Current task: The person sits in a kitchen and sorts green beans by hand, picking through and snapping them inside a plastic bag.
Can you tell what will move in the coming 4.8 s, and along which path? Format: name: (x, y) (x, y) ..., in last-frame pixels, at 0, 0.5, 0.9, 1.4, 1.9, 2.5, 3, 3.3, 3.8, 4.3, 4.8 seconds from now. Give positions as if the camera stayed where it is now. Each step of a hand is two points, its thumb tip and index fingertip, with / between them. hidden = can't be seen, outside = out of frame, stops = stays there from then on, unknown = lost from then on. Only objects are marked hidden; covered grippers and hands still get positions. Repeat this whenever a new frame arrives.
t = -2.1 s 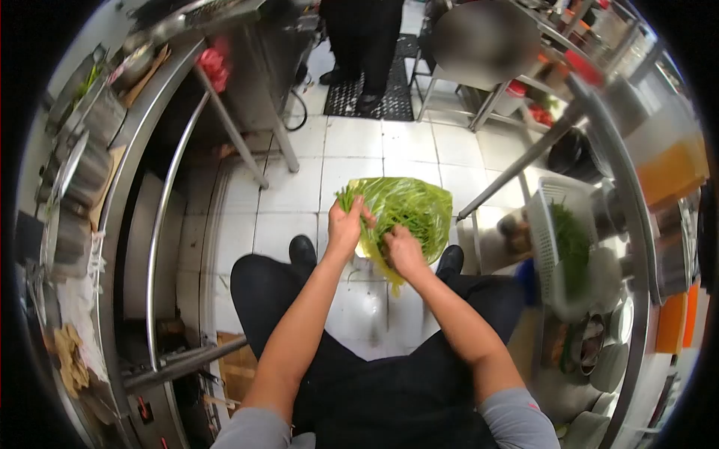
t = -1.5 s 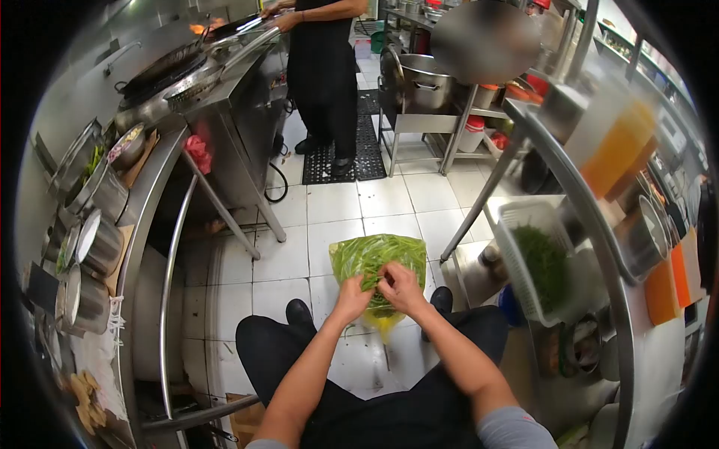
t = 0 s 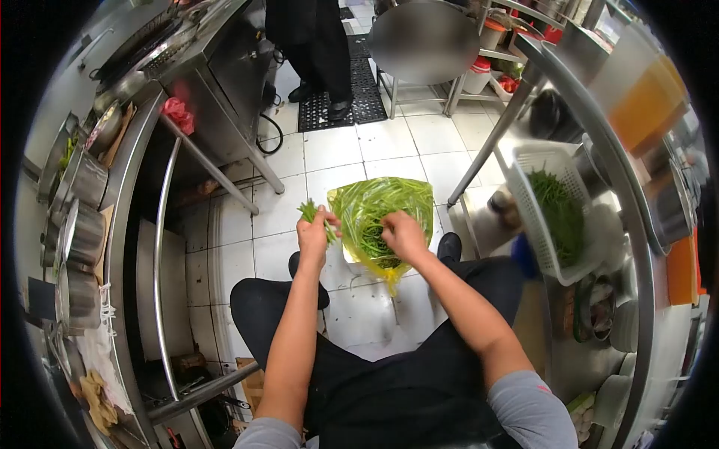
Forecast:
bunch of green beans: (312, 216) (352, 240) (356, 229) (359, 229) (327, 220) (310, 215) (349, 246) (350, 228) (365, 232) (347, 223) (336, 218)
left hand: (322, 205)/(328, 215) (357, 248)/(359, 244) (377, 234)/(371, 232) (371, 235)/(368, 239) (340, 213)/(346, 221) (323, 206)/(329, 215) (350, 254)/(346, 249) (365, 240)/(362, 232) (376, 238)/(374, 231) (366, 231)/(362, 237) (351, 215)/(352, 223)
right hand: (387, 224)/(385, 224) (366, 241)/(367, 239) (383, 225)/(383, 223) (378, 230)/(383, 228) (370, 241)/(368, 238) (377, 226)/(381, 224) (372, 243)/(370, 239) (383, 228)/(382, 223) (384, 231)/(389, 229) (392, 220)/(392, 213) (374, 238)/(377, 238)

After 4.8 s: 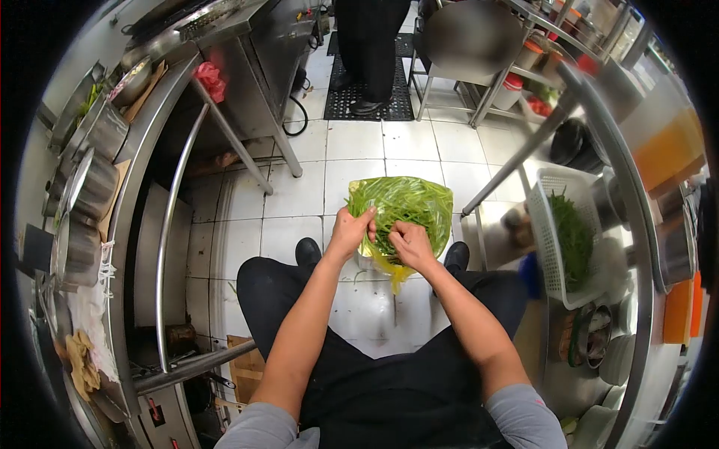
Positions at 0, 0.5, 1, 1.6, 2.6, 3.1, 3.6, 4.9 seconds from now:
bunch of green beans: (358, 209) (376, 213) (396, 223) (393, 221) (345, 231) (333, 228) (336, 232) (347, 228)
left hand: (374, 208)/(374, 216) (377, 206)/(376, 210) (392, 237)/(394, 220) (388, 239)/(393, 220) (361, 227)/(363, 235) (345, 221)/(350, 227) (354, 228)/(353, 236) (361, 225)/(365, 231)
right hand: (393, 235)/(394, 235) (386, 244)/(377, 226) (409, 231)/(410, 221) (420, 233)/(423, 229) (386, 243)/(381, 242) (407, 227)/(404, 231) (384, 232)/(387, 228) (393, 246)/(387, 240)

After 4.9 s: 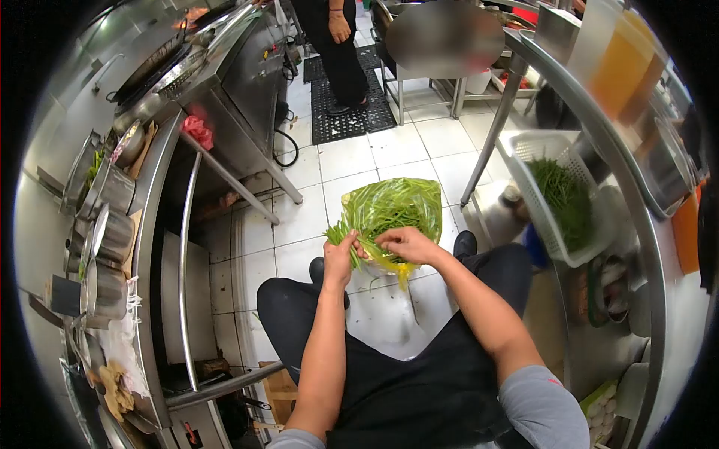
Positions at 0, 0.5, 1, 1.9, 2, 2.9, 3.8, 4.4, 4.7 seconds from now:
bunch of green beans: (340, 237) (333, 237) (346, 240) (378, 241) (363, 237) (349, 237) (376, 239) (335, 234) (338, 235)
left hand: (353, 231)/(358, 236) (347, 229)/(350, 233) (364, 237)/(360, 238) (388, 245)/(384, 241) (379, 239)/(377, 245) (363, 233)/(366, 236) (384, 241)/(381, 234) (350, 227)/(355, 233) (351, 227)/(356, 234)
right hand: (387, 244)/(382, 241) (394, 225)/(395, 222) (393, 221)/(397, 219) (403, 226)/(408, 226) (404, 221)/(405, 219) (412, 223)/(408, 215) (398, 228)/(400, 225) (385, 241)/(383, 243) (384, 242)/(381, 245)

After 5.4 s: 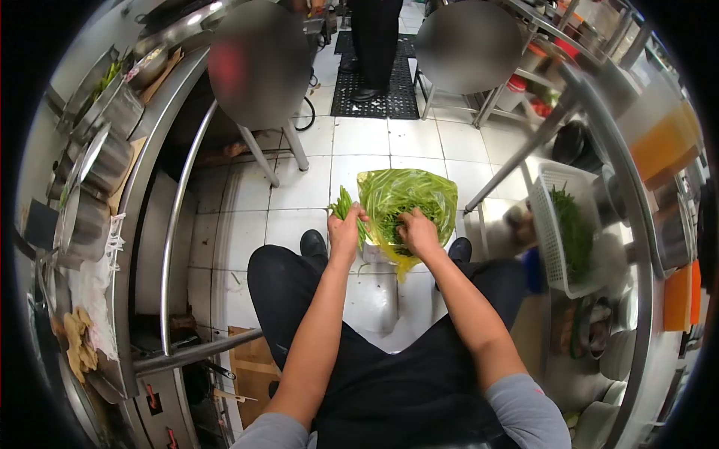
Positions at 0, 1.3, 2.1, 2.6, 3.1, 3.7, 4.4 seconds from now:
bunch of green beans: (344, 209) (363, 220) (371, 217) (353, 211) (381, 217) (378, 219) (352, 212)
left hand: (357, 202)/(360, 209) (380, 219)/(380, 227) (385, 211)/(385, 215) (371, 209)/(373, 215) (394, 219)/(392, 217) (388, 225)/(387, 223) (368, 211)/(372, 212)
right hand: (402, 228)/(402, 221) (411, 215)/(409, 205) (410, 209)/(406, 211) (401, 227)/(400, 223) (409, 204)/(409, 204) (402, 216)/(405, 214) (391, 228)/(393, 228)

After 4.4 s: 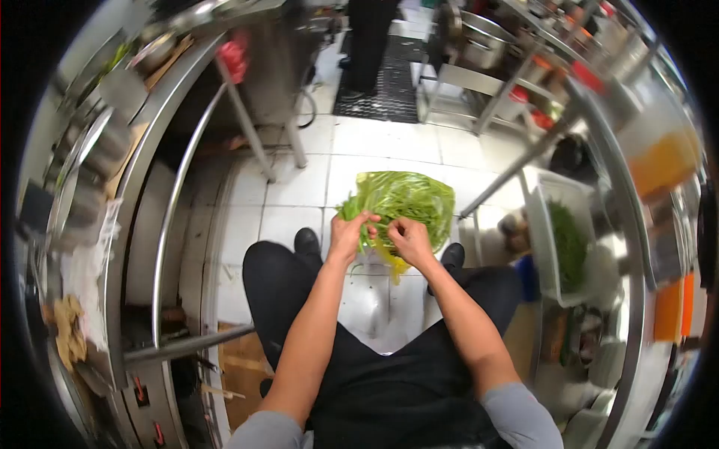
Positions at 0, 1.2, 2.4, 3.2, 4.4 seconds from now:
left hand: (367, 212)/(371, 213) (396, 277)/(389, 255) unknown
right hand: (388, 230)/(390, 230) (362, 221)/(365, 221) (335, 240)/(329, 241) (337, 235)/(331, 242) (340, 237)/(333, 239)

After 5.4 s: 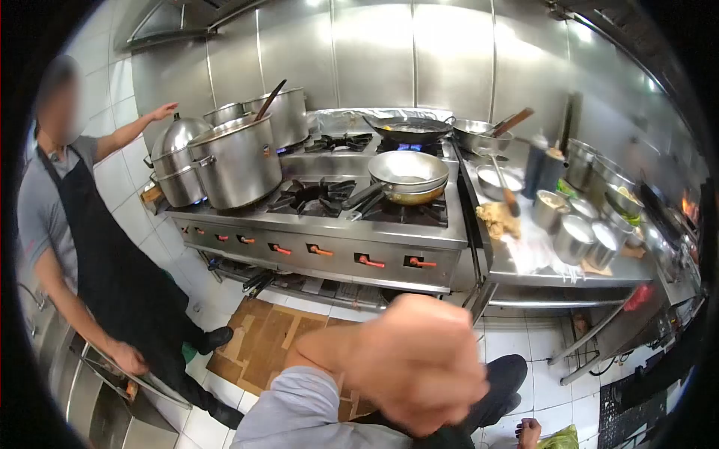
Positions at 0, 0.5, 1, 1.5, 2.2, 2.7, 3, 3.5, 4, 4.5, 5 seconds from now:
left hand: (463, 400)/(472, 389) (432, 444)/(436, 437) outside/(441, 442) outside/(445, 443) outside outside outside outside outside (560, 441)/(553, 444) (561, 433)/(557, 436)
right hand: (525, 421)/(522, 421) (523, 425)/(519, 425) (524, 425)/(521, 425) (522, 423)/(519, 423) (562, 435)/(563, 434) outside outside outside outside outside outside

